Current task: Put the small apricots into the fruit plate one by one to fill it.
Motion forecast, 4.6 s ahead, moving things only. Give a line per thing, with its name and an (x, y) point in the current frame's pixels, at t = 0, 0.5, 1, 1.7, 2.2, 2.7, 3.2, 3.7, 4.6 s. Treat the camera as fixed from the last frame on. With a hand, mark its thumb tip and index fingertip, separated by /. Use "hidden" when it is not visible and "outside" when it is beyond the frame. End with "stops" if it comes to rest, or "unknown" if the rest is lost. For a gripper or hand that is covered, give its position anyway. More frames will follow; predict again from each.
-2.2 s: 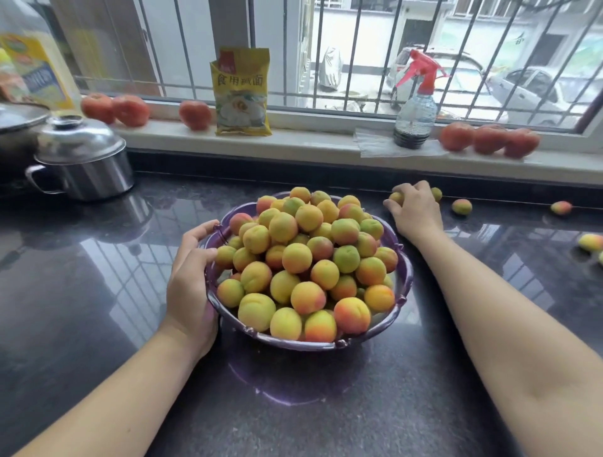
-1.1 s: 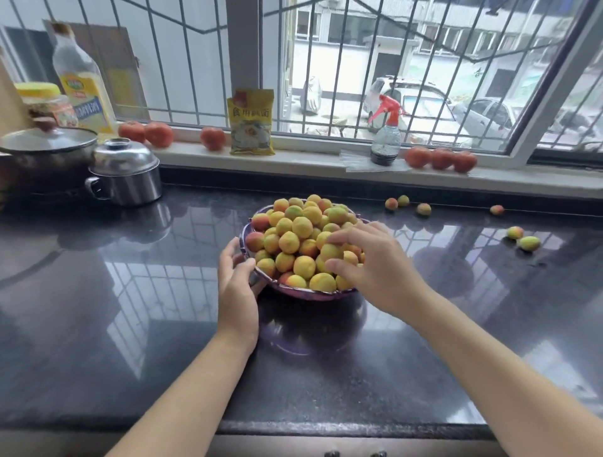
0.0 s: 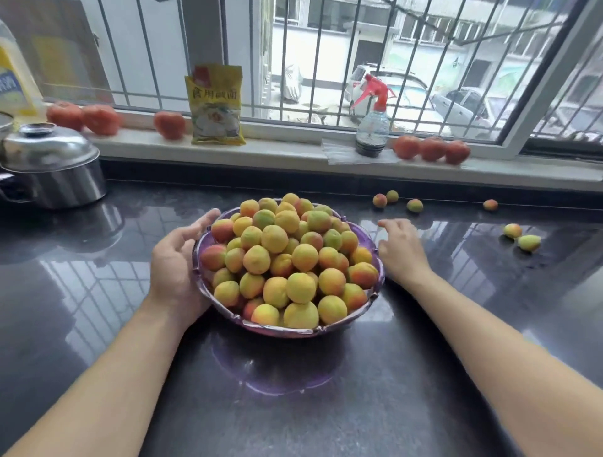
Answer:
orange-red apricot: (380, 201) (380, 209) (380, 215) (355, 247) (363, 251) stops
yellow-green apricot: (415, 205) (415, 205) (415, 205) (415, 205) (415, 205) (415, 205) (409, 210) (402, 215) (283, 265)
left hand: (202, 224)/(221, 215) (215, 226)/(242, 219) (214, 224)/(243, 218) (212, 227)/(241, 217) (214, 225)/(244, 216) (211, 223)/(239, 214) (203, 222)/(235, 218) (205, 219)/(236, 220) (208, 219)/(242, 220)
right hand: (384, 241)/(381, 224) (373, 202)/(373, 190) (375, 217)/(371, 208) (349, 247)/(346, 228) (369, 227)/(366, 222) (411, 230)/(409, 211) (405, 211)/(402, 202) (401, 209)/(396, 202) (274, 267)/(276, 255)

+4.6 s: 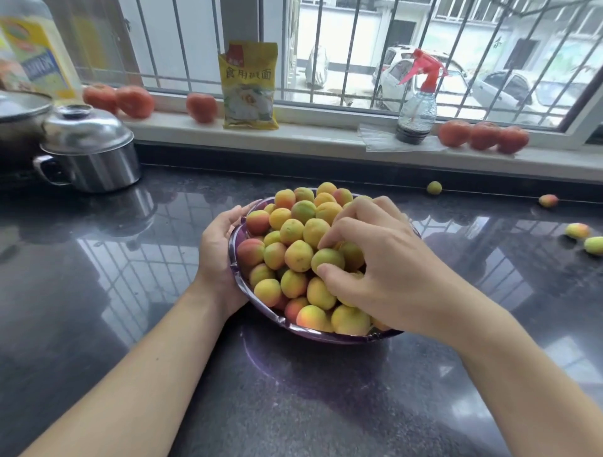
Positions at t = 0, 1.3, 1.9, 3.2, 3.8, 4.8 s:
purple fruit bowl of apricots: (318, 266) (328, 280) (329, 269) (327, 261) (369, 265) (428, 269)
yellow-green apricot: (327, 261) (470, 273) stops
small greenish-yellow apricot: (434, 188) hidden (426, 208) (285, 304) (445, 314) (445, 314)
left hand: (245, 208)/(277, 210) (244, 216)/(271, 205) (253, 211)/(278, 203) (253, 208)/(287, 208) (291, 221)/(319, 212) (360, 228)/(372, 214)
right hand: (320, 264)/(320, 250) (425, 192)/(422, 181) (416, 208)/(420, 200) (295, 289)/(284, 283) (519, 276)/(506, 262) (594, 248)/outside

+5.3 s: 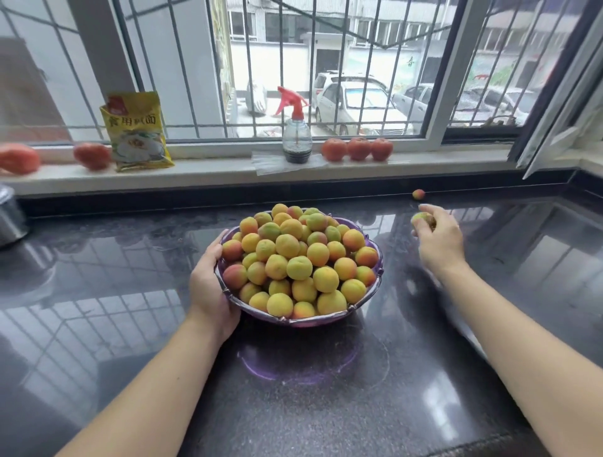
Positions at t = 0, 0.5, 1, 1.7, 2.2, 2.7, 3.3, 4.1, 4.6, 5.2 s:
purple fruit bowl of apricots: (299, 268) (301, 267) (300, 266) (299, 267) (296, 269) (297, 270) (299, 268) (297, 268) (340, 240) (345, 237)
large green apricot: (423, 221) (330, 207) (263, 283) (297, 273) stops
yellow apricot with red blush: (433, 216) (433, 216) (433, 216) (433, 216) (433, 215) (403, 222) (358, 232) (387, 224) stops
left hand: (223, 243)/(245, 232) (223, 242)/(247, 232) (220, 243)/(242, 232) (223, 244)/(247, 234) (225, 243)/(247, 229) (223, 245)/(244, 231) (223, 242)/(243, 230) (222, 246)/(238, 233) (270, 224)/(276, 209) (280, 229)/(281, 210)
right hand: (417, 216)/(414, 207) (312, 220)/(306, 197) (251, 289)/(228, 278) (327, 215)/(313, 207) (431, 234)/(426, 221) (422, 222)/(419, 220) (357, 241)/(350, 221) (399, 228)/(396, 220) (407, 197)/(408, 191) (417, 196)/(414, 190)

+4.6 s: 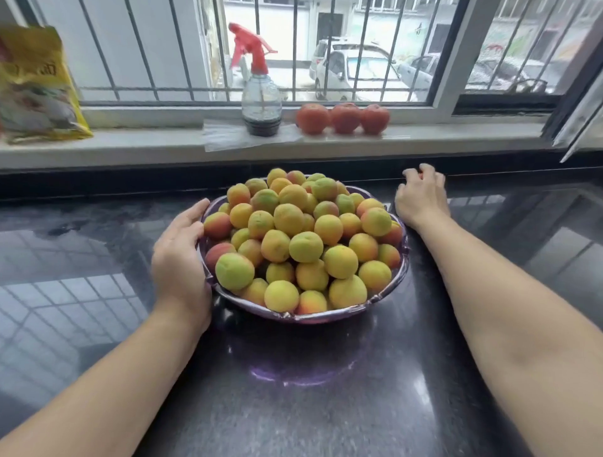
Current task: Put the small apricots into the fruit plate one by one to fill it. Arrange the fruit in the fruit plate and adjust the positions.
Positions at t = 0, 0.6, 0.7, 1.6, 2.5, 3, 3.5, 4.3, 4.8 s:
purple fruit bowl of apricots: (303, 250) (310, 246) (309, 244) (169, 335) (159, 345) (164, 328) (62, 315) (62, 298) (62, 298)
small red and yellow apricot: (419, 175) hidden hidden (51, 346) (7, 394) (7, 394) (7, 394) hidden hidden
left hand: (199, 226)/(210, 203) (207, 236)/(217, 205) (207, 234)/(214, 203) (115, 330)/(91, 310) (63, 337)/(112, 302) (18, 307)/(115, 276) outside/(32, 273) (90, 256)/(133, 238) (59, 234)/(98, 210)
right hand: (406, 184)/(408, 175) (419, 183)/(415, 174) (420, 183)/(415, 174) (113, 329)/(101, 289) (291, 224)/(292, 202) (352, 254)/(287, 261) (258, 254)/(213, 268) (183, 226)/(184, 204) (128, 267)/(138, 223)

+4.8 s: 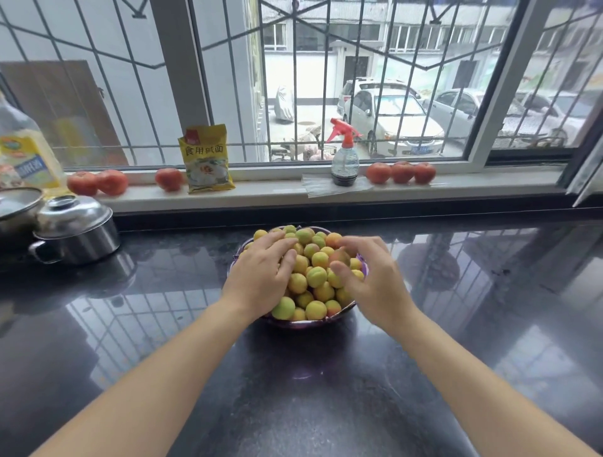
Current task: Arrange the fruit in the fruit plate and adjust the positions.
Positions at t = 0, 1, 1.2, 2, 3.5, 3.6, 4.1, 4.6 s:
purple fruit bowl of apricots: (299, 278) (299, 278) (299, 278) (299, 278) (299, 278) (299, 278) (287, 259) (285, 239)
left hand: (290, 249)/(295, 237) (287, 246)/(283, 225) (278, 232)/(275, 223) (310, 229)/(312, 207) (283, 233)/(274, 216) (253, 230)/(241, 216) (228, 247)/(267, 249) (238, 225)/(255, 233)
right hand: (334, 264)/(338, 244) (313, 239)/(305, 225) (309, 230)/(303, 215) (339, 229)/(333, 231) (343, 218)/(340, 212) (366, 226)/(366, 220) (345, 246)/(317, 250) (347, 218)/(330, 229)

